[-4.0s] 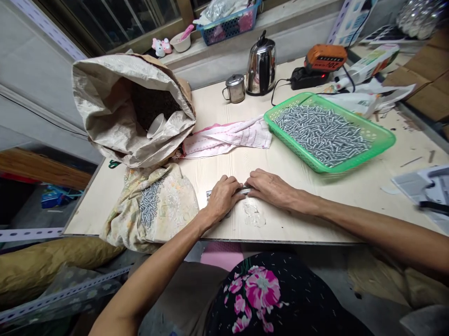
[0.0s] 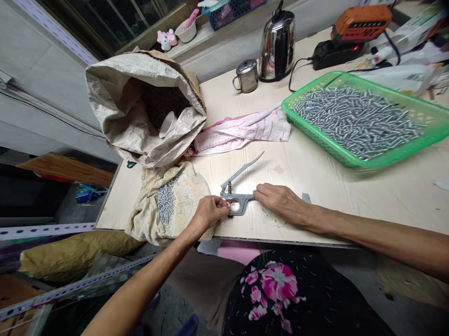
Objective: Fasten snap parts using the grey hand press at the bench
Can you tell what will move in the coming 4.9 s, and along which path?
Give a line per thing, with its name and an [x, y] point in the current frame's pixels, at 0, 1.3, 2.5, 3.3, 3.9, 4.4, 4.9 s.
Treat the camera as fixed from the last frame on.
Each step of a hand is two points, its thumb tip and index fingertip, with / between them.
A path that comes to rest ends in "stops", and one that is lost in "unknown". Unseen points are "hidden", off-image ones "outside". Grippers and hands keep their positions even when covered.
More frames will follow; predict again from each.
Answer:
grey metal hand press: [240, 197] [241, 196] [255, 189] [235, 195] [237, 204] [236, 202] [236, 197]
left hand: [225, 210]/[226, 212] [234, 211]/[230, 215] [258, 197]/[256, 180] [283, 219]/[276, 195] [274, 223]/[266, 206] [176, 184]/[175, 186] [201, 198]/[204, 198]
right hand: [262, 194]/[263, 204] [258, 200]/[243, 168] [266, 196]/[262, 182] [254, 162]/[256, 163] [217, 197]/[217, 200] [273, 171]/[268, 166] [253, 196]/[253, 201]

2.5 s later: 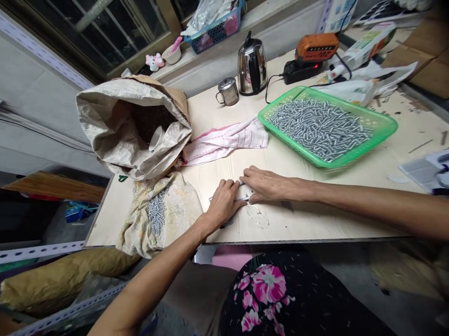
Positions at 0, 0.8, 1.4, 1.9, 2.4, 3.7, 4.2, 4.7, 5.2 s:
grey metal hand press: [239, 195] [220, 201] [222, 211] [221, 208] [222, 204] [227, 205] stops
left hand: [243, 202]/[241, 186] [266, 221]/[258, 199] [258, 225]/[251, 210] [167, 195]/[166, 198] [190, 207]/[193, 207] [223, 218]/[216, 223] [227, 217]/[213, 223] [227, 217]/[214, 224] [218, 211]/[215, 216]
right hand: [250, 201]/[246, 188] [238, 170]/[240, 171] [203, 205]/[203, 207] [249, 177]/[246, 173] [238, 201]/[239, 206] [241, 201]/[242, 206] [240, 208]/[236, 197] [243, 207]/[235, 184] [242, 203]/[239, 189]

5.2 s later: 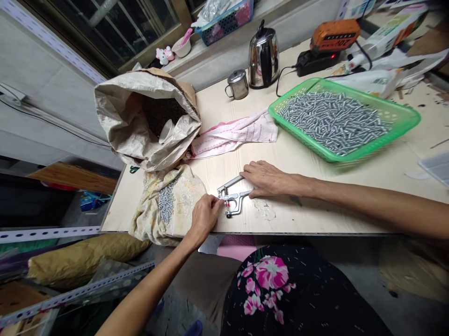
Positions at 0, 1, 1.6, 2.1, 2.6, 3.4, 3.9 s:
grey metal hand press: [235, 194] [246, 188] [231, 196] [236, 200] stops
cream patterned cloth with small metal parts: [169, 204] [169, 204] [169, 204] [169, 204] [174, 210] [175, 213] [169, 211]
left hand: [225, 202]/[222, 207] [250, 188]/[249, 188] [273, 214]/[268, 194] [270, 217]/[266, 202] [169, 182]/[167, 179] [153, 187]/[159, 191] [170, 191]/[172, 192]
right hand: [249, 195]/[247, 182] [254, 185]/[256, 185] [243, 168]/[243, 168] [215, 204]/[217, 206] [263, 147]/[263, 144] [172, 181]/[175, 184] [181, 175]/[172, 170]

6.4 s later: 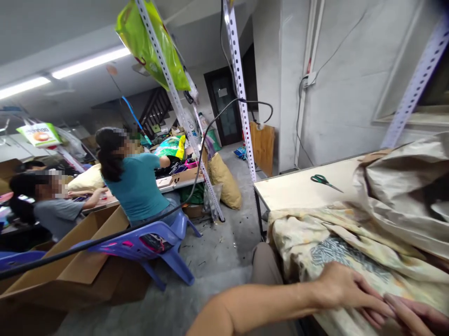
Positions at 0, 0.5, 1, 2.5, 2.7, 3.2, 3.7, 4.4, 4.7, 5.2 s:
left hand: [410, 321]/[386, 314] [374, 302]/[365, 299] outside outside outside outside outside unknown

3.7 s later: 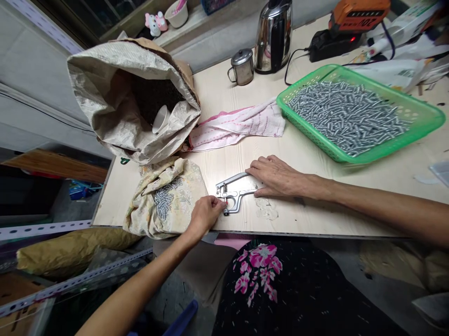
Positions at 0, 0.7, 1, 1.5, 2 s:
grey metal hand press: [235, 191] [245, 184] [245, 183] [230, 190] [229, 186]
left hand: [227, 202]/[222, 209] [254, 188]/[251, 183] [253, 184]/[249, 181] [270, 211]/[265, 191] [180, 207]/[185, 201]
right hand: [254, 192]/[252, 179] [257, 185]/[259, 183] [253, 182]/[257, 179] [241, 161]/[241, 160] [215, 204]/[222, 206]

